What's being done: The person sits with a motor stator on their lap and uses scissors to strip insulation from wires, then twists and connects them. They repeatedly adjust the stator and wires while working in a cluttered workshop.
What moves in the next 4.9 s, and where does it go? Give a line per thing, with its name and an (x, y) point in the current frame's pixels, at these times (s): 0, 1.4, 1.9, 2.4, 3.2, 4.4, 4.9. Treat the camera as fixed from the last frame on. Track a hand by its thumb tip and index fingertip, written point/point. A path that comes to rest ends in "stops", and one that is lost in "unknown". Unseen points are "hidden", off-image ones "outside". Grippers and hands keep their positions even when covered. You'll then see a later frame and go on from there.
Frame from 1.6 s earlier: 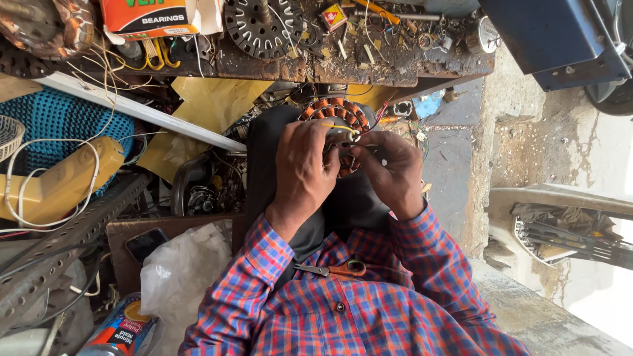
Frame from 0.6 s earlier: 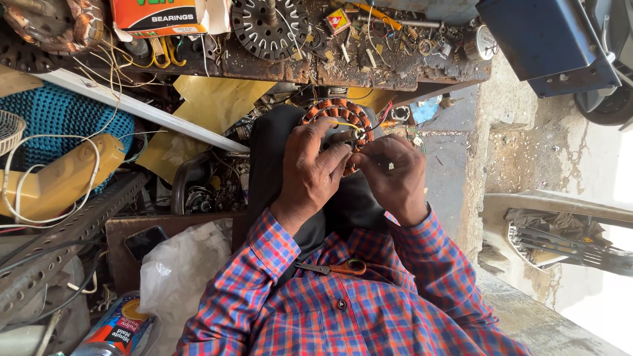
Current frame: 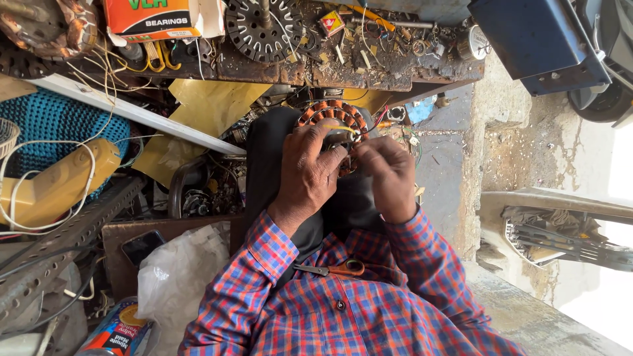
left hand: (340, 157)/(341, 150) (343, 159)/(344, 154) (344, 161)/(344, 157) (347, 162)/(344, 159) (346, 164)/(341, 162) (351, 171)/(338, 165) (362, 170)/(360, 163)
right hand: (363, 148)/(361, 144) (358, 158)/(358, 151) (361, 161)/(357, 153) (371, 144)/(370, 133) (364, 152)/(362, 169) (373, 166)/(370, 152) (350, 179)/(343, 168)

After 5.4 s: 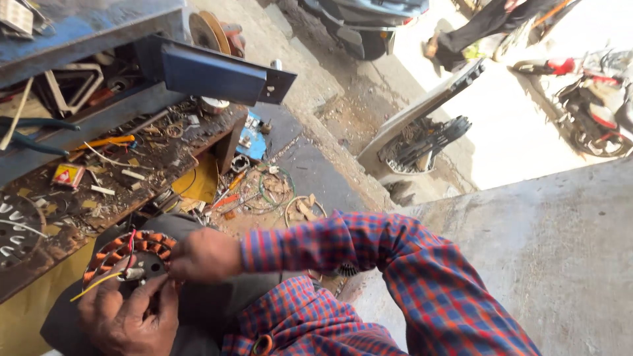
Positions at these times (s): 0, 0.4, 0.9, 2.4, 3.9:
right hand: (169, 269)/(173, 271) (189, 275)/(184, 265) (203, 276)/(187, 271) (182, 263)/(180, 254) (180, 254)/(189, 248)

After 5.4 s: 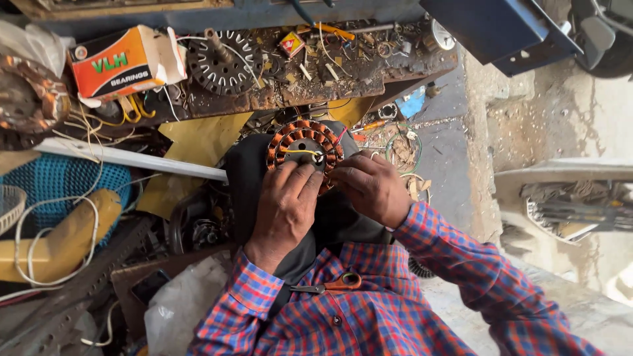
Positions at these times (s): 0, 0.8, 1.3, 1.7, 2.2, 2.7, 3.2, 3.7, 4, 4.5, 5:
left hand: (318, 186)/(319, 171) (315, 177)/(319, 168) (316, 178)/(321, 169) (314, 178)/(323, 169) (315, 176)/(327, 168) (316, 176)/(322, 168) (318, 181)/(324, 174) (315, 185)/(321, 179) (304, 182)/(308, 180) (289, 185)/(300, 179) (293, 187)/(309, 181)
right hand: (339, 184)/(331, 171) (325, 168)/(338, 173) (332, 178)/(324, 171) (331, 179)/(330, 173) (329, 178)/(331, 172) (332, 181)/(337, 171) (333, 175)/(335, 166) (331, 187)/(331, 177) (325, 196)/(326, 184) (324, 197)/(318, 190) (320, 199)/(321, 192)

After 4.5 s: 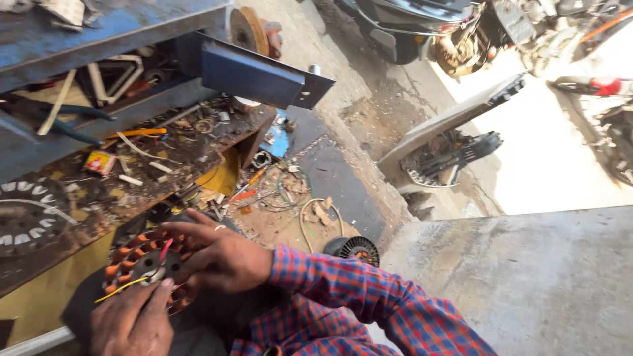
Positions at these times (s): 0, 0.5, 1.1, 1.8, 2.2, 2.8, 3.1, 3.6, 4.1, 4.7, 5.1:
motor stator with copper coils and colored leads: (153, 269) (154, 268) (148, 272) (156, 258) (154, 256) (154, 257) (151, 256) (150, 258) stops
white insulation sleeve: hidden hidden hidden (189, 266) (188, 264) (188, 265) (176, 269) (167, 273) (176, 267) (167, 253) (172, 262)
left hand: (162, 291)/(167, 281) (163, 292)/(173, 279) (169, 288)/(172, 277) (176, 278)/(177, 264) (179, 276)/(177, 263) (180, 275)/(176, 266) (159, 277)/(155, 267) (157, 273)/(154, 266) (152, 289)/(122, 283) (161, 281)/(147, 271) (150, 279)/(145, 273)
right hand: (192, 287)/(182, 284) (192, 289)/(191, 282) (186, 293)/(178, 275) (200, 271)/(192, 260) (202, 267)/(194, 258) (200, 267)/(192, 259) (190, 276)/(180, 262) (178, 277)/(178, 269) (203, 267)/(190, 263) (192, 265)/(184, 252) (172, 291)/(162, 271)

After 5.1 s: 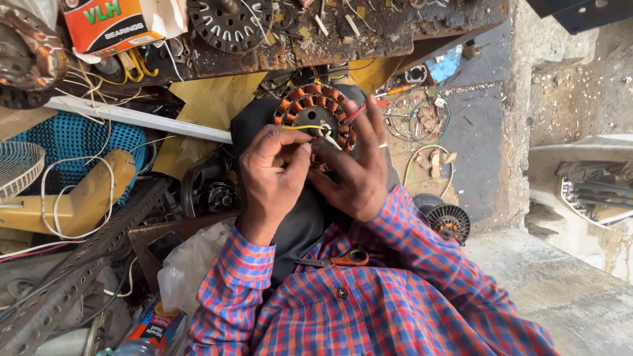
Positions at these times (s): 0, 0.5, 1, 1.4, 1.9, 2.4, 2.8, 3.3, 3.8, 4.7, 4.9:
white insulation sleeve: (321, 25) (321, 25) (321, 25) (321, 25) (321, 25) (333, 85) (341, 129) (350, 179) (334, 163) (363, 174) (371, 176)
left hand: (307, 145)/(306, 137) (307, 146)/(305, 141) (286, 124)/(282, 117) (336, 153)/(332, 142) (322, 147)/(320, 139) (320, 154)/(315, 145) (315, 149)/(308, 143) (312, 143)/(305, 137) (335, 164)/(330, 150) (332, 158)/(328, 154) (332, 158)/(332, 153)
right hand: (314, 166)/(319, 145) (307, 154)/(316, 139) (326, 158)/(339, 145) (331, 165)/(336, 152) (377, 104)/(390, 102) (314, 21)/(322, 19) (379, 37)/(381, 30) (361, 177)/(359, 169) (345, 168)/(342, 158) (354, 169)/(354, 154) (343, 163)/(343, 154)

